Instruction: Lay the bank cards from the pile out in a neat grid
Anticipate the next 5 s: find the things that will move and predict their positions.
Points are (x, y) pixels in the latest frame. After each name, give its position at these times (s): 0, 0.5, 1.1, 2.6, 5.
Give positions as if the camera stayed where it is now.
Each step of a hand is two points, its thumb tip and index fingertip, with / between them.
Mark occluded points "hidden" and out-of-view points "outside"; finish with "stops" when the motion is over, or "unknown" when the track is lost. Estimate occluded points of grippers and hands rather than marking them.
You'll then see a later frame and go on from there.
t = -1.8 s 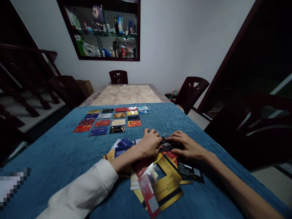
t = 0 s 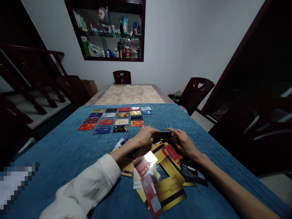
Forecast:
black card with small white lettering: (163, 135) (161, 135) (155, 131) (116, 110) (111, 110)
left hand: (153, 136)/(159, 136) (153, 135)/(158, 136) (147, 131)/(154, 130) (112, 114)/(116, 108) (108, 114)/(111, 111)
right hand: (171, 138)/(166, 130) (170, 137)/(164, 130) (164, 135)/(161, 127) (123, 115)/(122, 108) (119, 112)/(118, 110)

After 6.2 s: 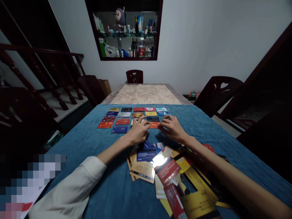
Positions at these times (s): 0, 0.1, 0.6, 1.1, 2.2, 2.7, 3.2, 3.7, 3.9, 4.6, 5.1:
red bank card: (168, 172) (168, 172) (170, 168) (166, 160) (159, 144) (159, 141) (160, 137) (157, 136) (155, 136) stops
left hand: (146, 133)/(152, 129) (151, 138)/(156, 134) (174, 184)/(168, 163) (166, 166)/(163, 158) (154, 147)/(152, 151) (151, 142)/(152, 147) (151, 139)/(156, 141) (154, 137)/(158, 132) (153, 139)/(158, 131) (147, 137)/(150, 136) (147, 137)/(152, 135)
right hand: (159, 127)/(158, 128) (161, 131)/(160, 131) (168, 144)/(165, 143) (168, 153)/(167, 151) (165, 145)/(163, 145) (165, 142)/(163, 142) (167, 134)/(163, 134) (161, 135)/(154, 135) (157, 136)/(152, 136) (162, 136)/(158, 134) (162, 135)/(157, 133)

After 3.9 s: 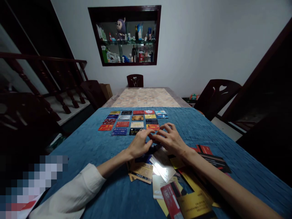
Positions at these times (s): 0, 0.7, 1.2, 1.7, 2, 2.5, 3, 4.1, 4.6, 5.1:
red bank card: (154, 139) (153, 139) (154, 138) (153, 137) (153, 136) (153, 135) (145, 130) (123, 122) (122, 124) (122, 125)
left hand: (151, 141)/(156, 133) (145, 139)/(148, 138) (145, 139)/(150, 137) (144, 137)/(149, 134) (146, 137)/(150, 133) (148, 140)/(150, 129) (139, 134)/(143, 126) (118, 126)/(121, 122) (118, 128)/(120, 126) (118, 128)/(119, 128)
right hand: (155, 138)/(150, 138) (161, 138)/(156, 136) (160, 137)/(155, 135) (159, 141)/(154, 131) (160, 139)/(155, 131) (160, 139)/(155, 129) (150, 134)/(147, 125) (129, 125)/(129, 123) (128, 127)/(128, 125) (128, 128)/(128, 127)

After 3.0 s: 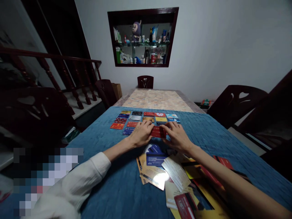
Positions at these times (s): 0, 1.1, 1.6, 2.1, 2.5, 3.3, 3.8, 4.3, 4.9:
red bank card: (158, 132) (135, 122) (134, 124) stops
left hand: (151, 136)/(155, 128) (129, 125)/(132, 122) (129, 127)/(130, 125) (129, 127)/(130, 127) (128, 127)/(130, 127) (143, 124)/(146, 123) (170, 157)/(169, 148) (182, 178)/(175, 162) (168, 160)/(161, 152)
right hand: (163, 136)/(160, 127) (140, 125)/(140, 123) (139, 127)/(139, 125) (139, 128)/(138, 127) (139, 128)/(138, 126) (154, 129)/(152, 128) (175, 141)/(172, 140) (177, 148)/(172, 146) (169, 168)/(169, 157)

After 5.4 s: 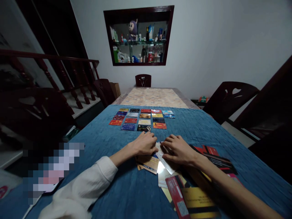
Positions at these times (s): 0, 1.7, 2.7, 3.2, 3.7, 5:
black card with gold markings: hidden (157, 141) (159, 143) (158, 139) (157, 136) (147, 124)
right hand: (163, 156)/(161, 148) (167, 142)/(160, 139) (168, 142)/(163, 141) (165, 143)/(161, 135) (165, 140)/(161, 133) (152, 128)/(149, 121)

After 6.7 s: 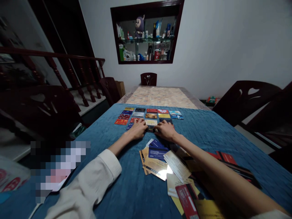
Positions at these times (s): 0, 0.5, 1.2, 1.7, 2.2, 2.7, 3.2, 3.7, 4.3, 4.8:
tan card with dark patterned stripe: (156, 167) (156, 167) (156, 167) (157, 168) (157, 172) (158, 162) (157, 159) stops
left hand: (143, 132)/(147, 131) (144, 133)/(149, 133) (152, 160)/(156, 158) (156, 176)/(156, 169) (159, 178)/(156, 180) (155, 165)/(159, 166) (146, 159)/(154, 160) (148, 159)/(157, 154) (146, 159)/(154, 154) (149, 166)/(154, 153)
right hand: (155, 133)/(154, 130) (158, 135)/(156, 132) (162, 157)/(160, 153) (160, 185)/(162, 173) (162, 185)/(160, 175) (166, 166)/(160, 163) (168, 163)/(161, 157) (166, 163)/(158, 153) (165, 166)/(158, 151) (164, 166)/(160, 150)

